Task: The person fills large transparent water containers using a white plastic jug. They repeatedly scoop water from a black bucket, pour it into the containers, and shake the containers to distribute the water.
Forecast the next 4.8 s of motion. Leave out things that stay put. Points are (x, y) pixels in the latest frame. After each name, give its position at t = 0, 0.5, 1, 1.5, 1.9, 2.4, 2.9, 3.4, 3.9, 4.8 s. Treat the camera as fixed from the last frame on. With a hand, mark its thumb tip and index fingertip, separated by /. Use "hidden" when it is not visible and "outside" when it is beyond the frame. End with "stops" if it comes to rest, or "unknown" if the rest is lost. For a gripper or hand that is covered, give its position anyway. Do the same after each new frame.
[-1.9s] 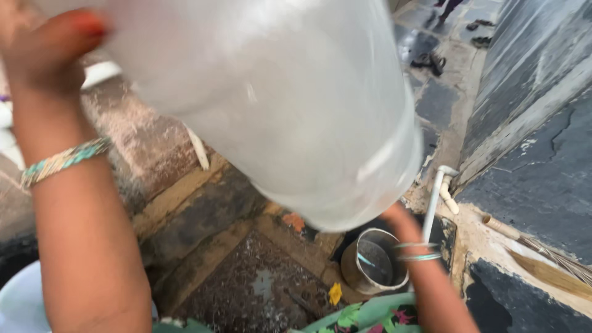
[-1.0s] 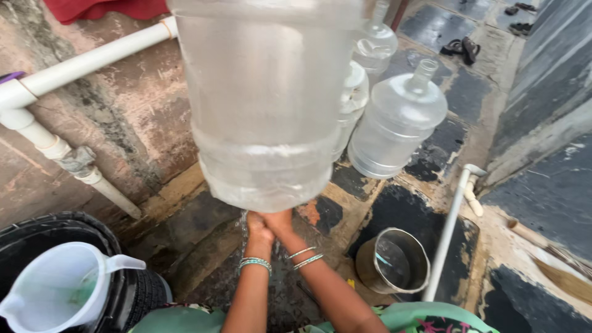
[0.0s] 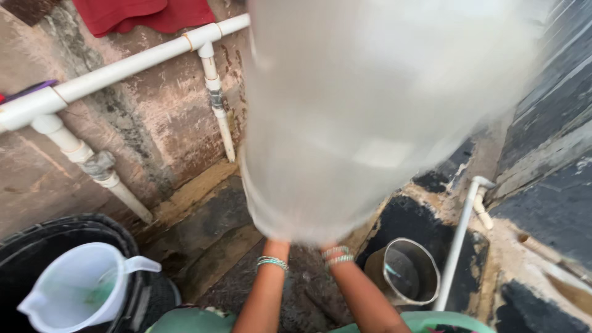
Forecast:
large transparent water container: (361, 93) (377, 55) (376, 24) (285, 102) (282, 156) (312, 198) (306, 201) (303, 204) (308, 204) (289, 240)
white plastic jug: (79, 289) (79, 289) (79, 289) (79, 289) (79, 289) (79, 289) (88, 271) (87, 291) (108, 305) (288, 223)
left hand: (279, 198)/(292, 192) (291, 202)/(304, 199) (289, 202)/(303, 200) (258, 192)/(282, 188) (265, 198)/(309, 187) (306, 168)/(302, 170) (134, 274)/(122, 280) (89, 270)/(79, 268) (134, 297)/(126, 284) (283, 187)/(285, 180)
right hand: (294, 199)/(308, 185) (309, 157)/(325, 144) (314, 132)/(332, 119) (311, 203)/(322, 186) (327, 151)/(325, 121) (317, 140)/(322, 127) (312, 146)/(318, 126) (318, 157)/(326, 140) (325, 163)/(331, 144) (328, 206)/(332, 195)

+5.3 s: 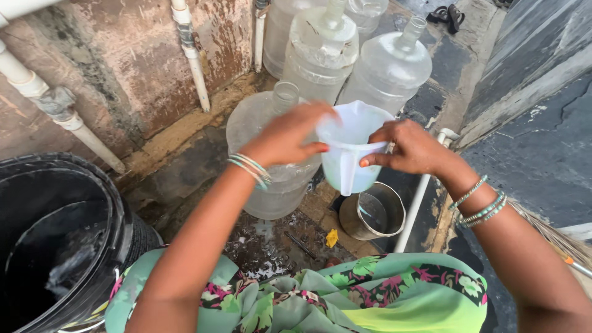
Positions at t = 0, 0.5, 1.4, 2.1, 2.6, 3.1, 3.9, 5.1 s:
large transparent water container: (271, 157) (277, 159) (277, 159) (276, 162) (280, 159) (281, 157) (291, 161) (285, 158)
white plastic jug: (353, 148) (341, 135) (355, 125) (339, 116) (349, 79) (340, 74) (225, 50) (52, 239)
left hand: (326, 149)/(329, 114) (295, 133)/(270, 103) (263, 109)/(243, 100) (290, 132)/(269, 104) (297, 138)/(275, 106) (298, 138)/(274, 107) (307, 139)/(261, 111) (221, 169)/(230, 179)
right hand: (362, 167)/(369, 154) (345, 147)/(362, 136) (363, 144)/(376, 130) (349, 137)/(360, 122) (348, 98)/(353, 73) (341, 106)/(356, 84) (275, 100)/(273, 87) (283, 133)/(307, 106)

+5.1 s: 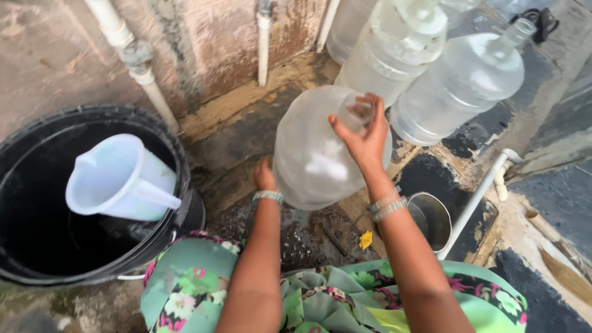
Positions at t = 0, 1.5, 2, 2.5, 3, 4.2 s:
large transparent water container: (328, 148) (310, 138) (333, 95) (343, 68) (314, 161) (326, 38)
left hand: (261, 145)/(267, 156) (260, 62)/(224, 66) (231, 35)/(233, 36) (156, 6)/(193, 22) (269, 99)/(237, 108) (144, 31)/(181, 6)
right hand: (335, 123)/(367, 99) (415, 159)/(394, 174) (458, 140)/(438, 144) (496, 138)/(480, 132) (414, 168)/(406, 172) (485, 132)/(465, 125)

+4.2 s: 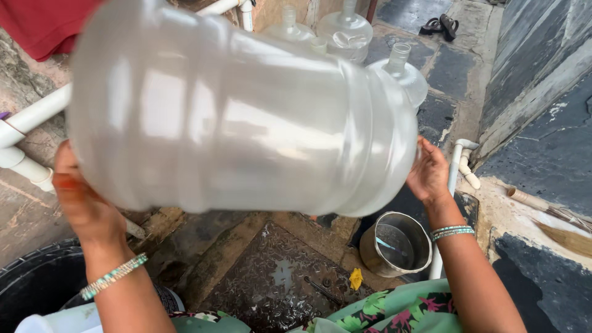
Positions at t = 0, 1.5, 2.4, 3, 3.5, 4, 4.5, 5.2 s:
large transparent water container: (240, 116) (323, 89) (273, 44) (341, 15) (339, 56) (254, 79) (309, 69) (155, 130)
left hand: (59, 178)/(100, 140) (290, 200)/(304, 192) (273, 193)/(286, 185) (275, 196)/(290, 188) (288, 201)/(304, 197) (182, 152)/(221, 147) (220, 172)/(245, 143) (177, 156)/(208, 139)
right hand: (423, 136)/(406, 135) (290, 199)/(297, 186) (275, 136)/(282, 124) (276, 144)/(283, 133) (289, 185)/(298, 172) (303, 191)/(312, 168) (317, 180)/(334, 165) (300, 197)/(310, 165)

